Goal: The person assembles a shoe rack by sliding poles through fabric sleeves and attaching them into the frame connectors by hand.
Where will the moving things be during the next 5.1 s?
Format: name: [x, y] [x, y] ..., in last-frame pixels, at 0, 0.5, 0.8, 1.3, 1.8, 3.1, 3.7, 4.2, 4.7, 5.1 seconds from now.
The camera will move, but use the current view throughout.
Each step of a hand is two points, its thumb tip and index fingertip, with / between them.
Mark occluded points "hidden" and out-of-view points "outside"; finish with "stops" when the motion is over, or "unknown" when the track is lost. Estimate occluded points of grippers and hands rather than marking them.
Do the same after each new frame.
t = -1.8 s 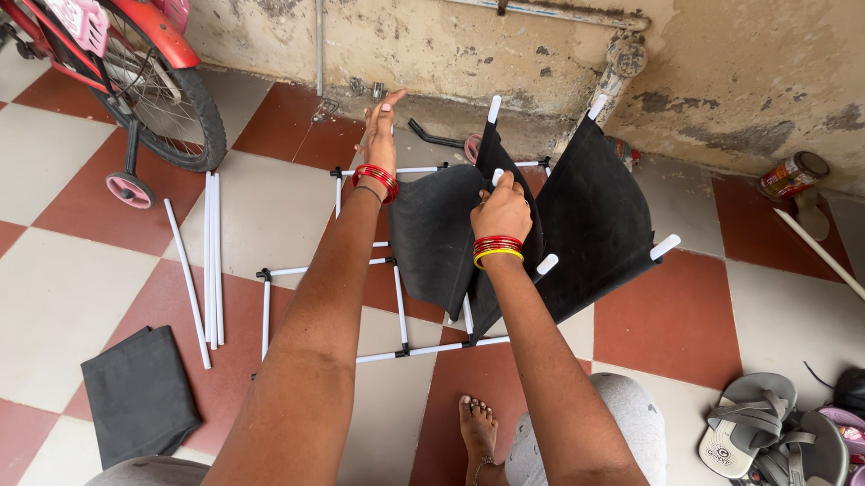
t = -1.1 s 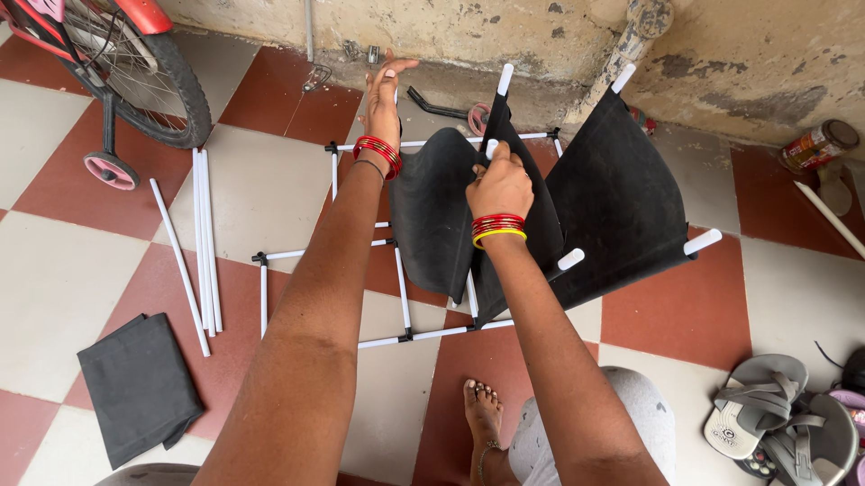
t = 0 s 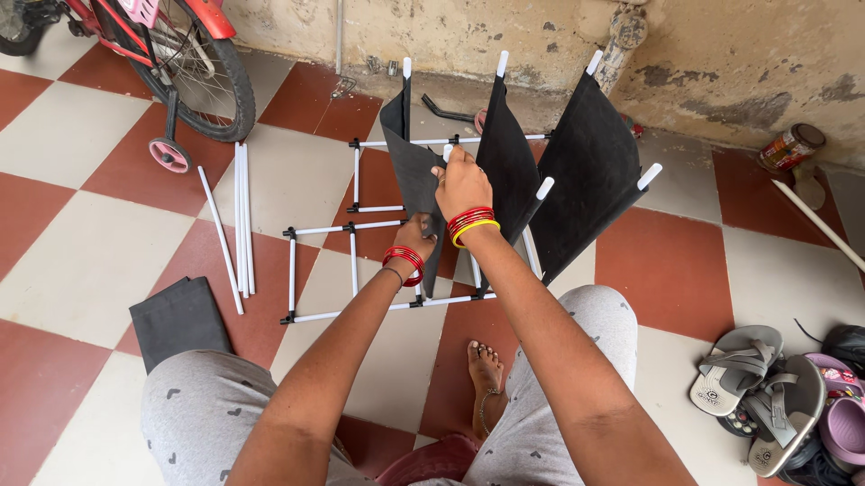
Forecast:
black fabric shelf with white poles: [415, 175] [411, 174] [409, 175] [401, 170] [404, 165] [403, 161] [404, 160] [413, 195] [406, 191] [410, 130]
left hand: [434, 237]/[426, 217] [436, 241]/[427, 219] [432, 239]/[424, 219] [425, 243]/[415, 229] [423, 244]/[412, 231] [423, 242]/[409, 244] [427, 240]/[411, 239] [434, 256]/[420, 248] [438, 246]/[418, 241] [441, 242]/[421, 248]
right hand: [436, 168]/[455, 157] [434, 171]/[451, 165] [431, 171]/[450, 163] [408, 183]/[430, 174] [403, 194]/[419, 185] [396, 208]/[405, 191] [403, 205]/[415, 194] [394, 118]/[418, 131] [389, 132]/[426, 138] [383, 133]/[423, 147]

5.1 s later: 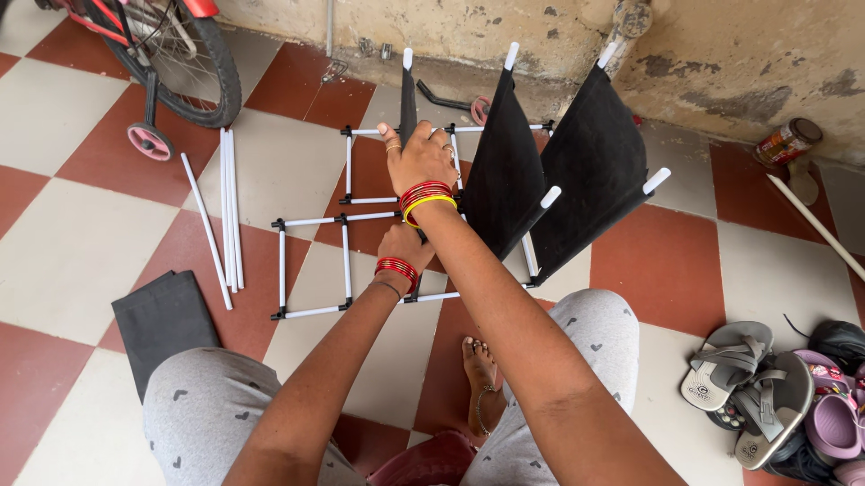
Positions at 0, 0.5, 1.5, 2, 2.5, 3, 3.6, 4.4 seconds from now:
black fabric shelf with white poles: [408, 121] [400, 163] [481, 147] [504, 134] [511, 152] [491, 172] stops
partly assembled shoe rack frame: [414, 286] [416, 280] [517, 241] [528, 236] [466, 233] [457, 231] stops
left hand: [440, 238]/[419, 244] [423, 237]/[409, 230] [495, 212]/[491, 205] [530, 199]/[517, 180] [458, 177]/[453, 160] [368, 182]/[373, 147] [332, 215]/[331, 201] [336, 213]/[345, 190]
right hand: [381, 125]/[422, 139] [460, 136]/[464, 128] [610, 138]/[607, 144] [573, 96]/[570, 89] [428, 82]/[429, 71] [381, 141]/[381, 133] [396, 197]/[397, 188] [442, 213]/[459, 196]

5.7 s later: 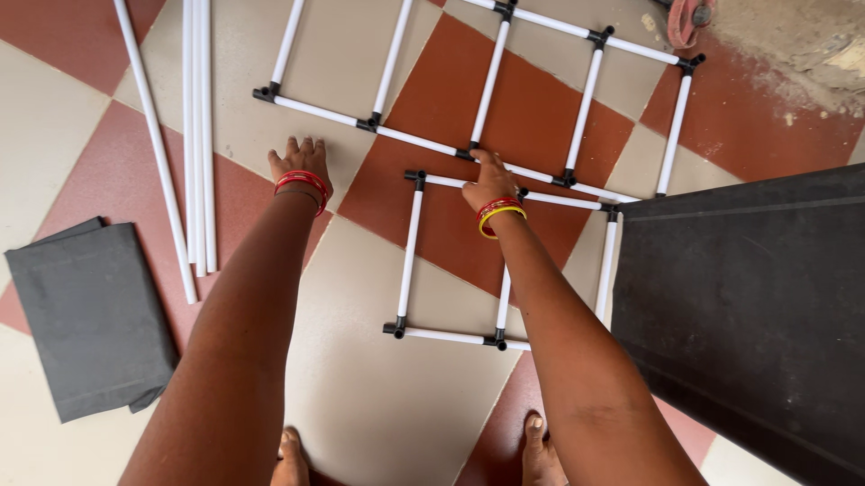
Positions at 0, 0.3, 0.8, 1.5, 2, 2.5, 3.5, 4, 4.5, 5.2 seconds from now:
white ladder frame with black connectors: [489, 81] [446, 77] [440, 73] stops
black fabric sheet: [92, 319] [92, 319] [92, 319] [105, 317] [133, 240] [308, 233] [405, 164] [426, 162] [420, 167] [389, 112]
left hand: [314, 178]/[317, 137] [328, 213]/[328, 168] [265, 242]/[258, 220] [199, 314]/[184, 311] [162, 267]/[156, 254] [233, 220]/[232, 198] [323, 172]/[314, 129] [336, 161]/[328, 179] [366, 189]/[352, 151] [337, 159]/[310, 160]
right hand: [473, 188]/[480, 153] [437, 195]/[429, 144] [379, 204]/[380, 148] [331, 288]/[307, 247] [338, 283]/[319, 237] [374, 148]/[402, 130] [488, 130]/[487, 134] [501, 109]/[498, 108] [505, 151]/[510, 150] [456, 152]/[474, 88]

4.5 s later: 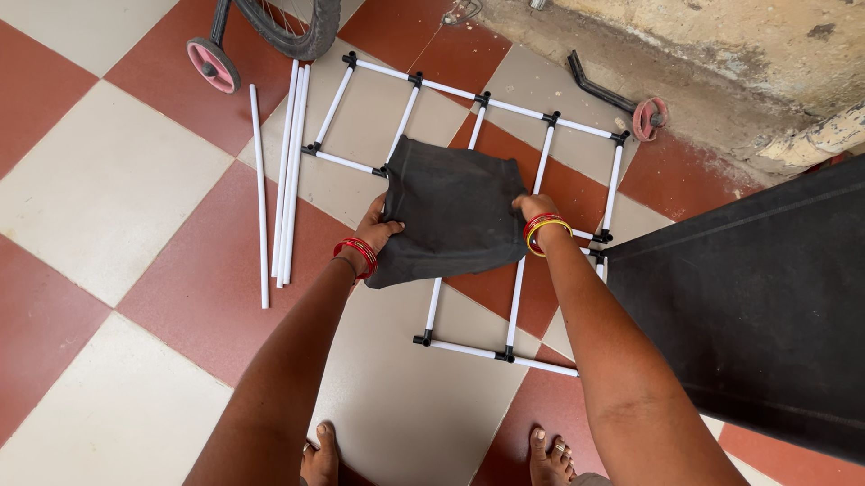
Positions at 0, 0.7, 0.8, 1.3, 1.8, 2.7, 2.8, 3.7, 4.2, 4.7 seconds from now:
black fabric sheet: [449, 211] [426, 165] [431, 173] stops
long white pole: [297, 175] [297, 175] [297, 175] [297, 175] [297, 175] [296, 192] [299, 201] [318, 235] [379, 306] [434, 318]
left hand: [403, 224]/[393, 194] [381, 199]/[356, 200] [376, 210]/[358, 218] [341, 269]/[337, 259] [315, 305]/[301, 269] [335, 312]/[332, 307] [336, 318]/[335, 312] [383, 308]/[373, 321] [432, 370]/[415, 368] [420, 341]/[418, 338]
right hand: [521, 201]/[526, 203] [480, 198]/[497, 149] [468, 209]/[479, 158] [404, 260]/[398, 217] [384, 285]/[373, 244] [387, 317]/[380, 291] [388, 318]/[382, 293] [401, 317]/[391, 310] [414, 354]/[404, 342] [443, 365]/[429, 358]

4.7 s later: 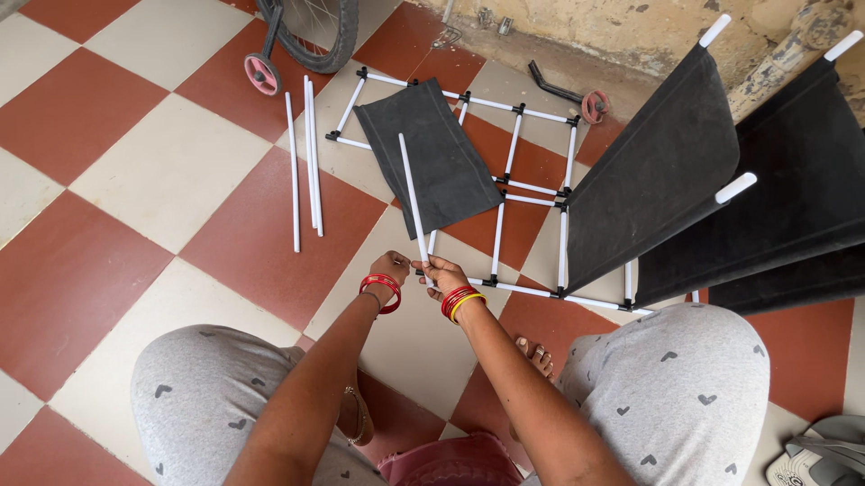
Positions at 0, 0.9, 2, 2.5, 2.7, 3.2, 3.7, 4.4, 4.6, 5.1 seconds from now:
long white pole: [412, 198] [417, 245] [447, 283] [437, 310] [438, 315] [435, 301] [428, 286] [424, 280] stops
left hand: [408, 264]/[407, 266] [415, 245]/[423, 247] [447, 276]/[447, 289] [405, 249]/[407, 261] [408, 252]/[411, 254] [424, 246]/[417, 248] [393, 239]/[397, 231] [390, 233]/[396, 221] [391, 229]/[395, 221] [401, 222]/[397, 219]
right hand: [423, 263]/[414, 262] [433, 259]/[428, 273] [442, 247]/[440, 245] [437, 267]/[434, 254] [439, 268]/[433, 258] [426, 267]/[427, 261] stops

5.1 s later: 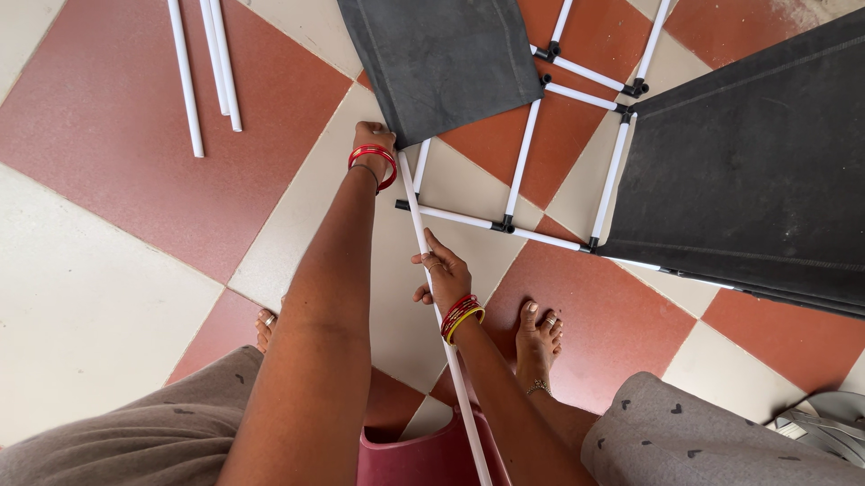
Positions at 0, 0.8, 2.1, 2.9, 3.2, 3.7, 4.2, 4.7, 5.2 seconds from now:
black fabric sheet: [442, 61] [442, 61] [442, 61] [442, 61] [442, 61] [442, 61] [442, 61] [461, 63] [485, 141]
long white pole: [443, 319] [442, 314] [445, 304] [445, 297] [445, 293] [445, 295] [449, 320] [436, 332] [414, 346]
left hand: [389, 137]/[383, 129] [394, 115]/[386, 130] [395, 125]/[389, 146] [387, 123]/[389, 132] [395, 127]/[387, 138] [390, 127]/[387, 150] [413, 145]/[413, 164] [413, 150]/[414, 169] [401, 164]/[395, 183]
right hand: [429, 253]/[424, 230] [430, 258]/[424, 231] [421, 256]/[428, 238] [431, 246]/[434, 232] [430, 246]/[430, 233] [424, 249]/[429, 235] [429, 234]/[425, 228] [418, 208]/[413, 203] [399, 232]/[401, 209]

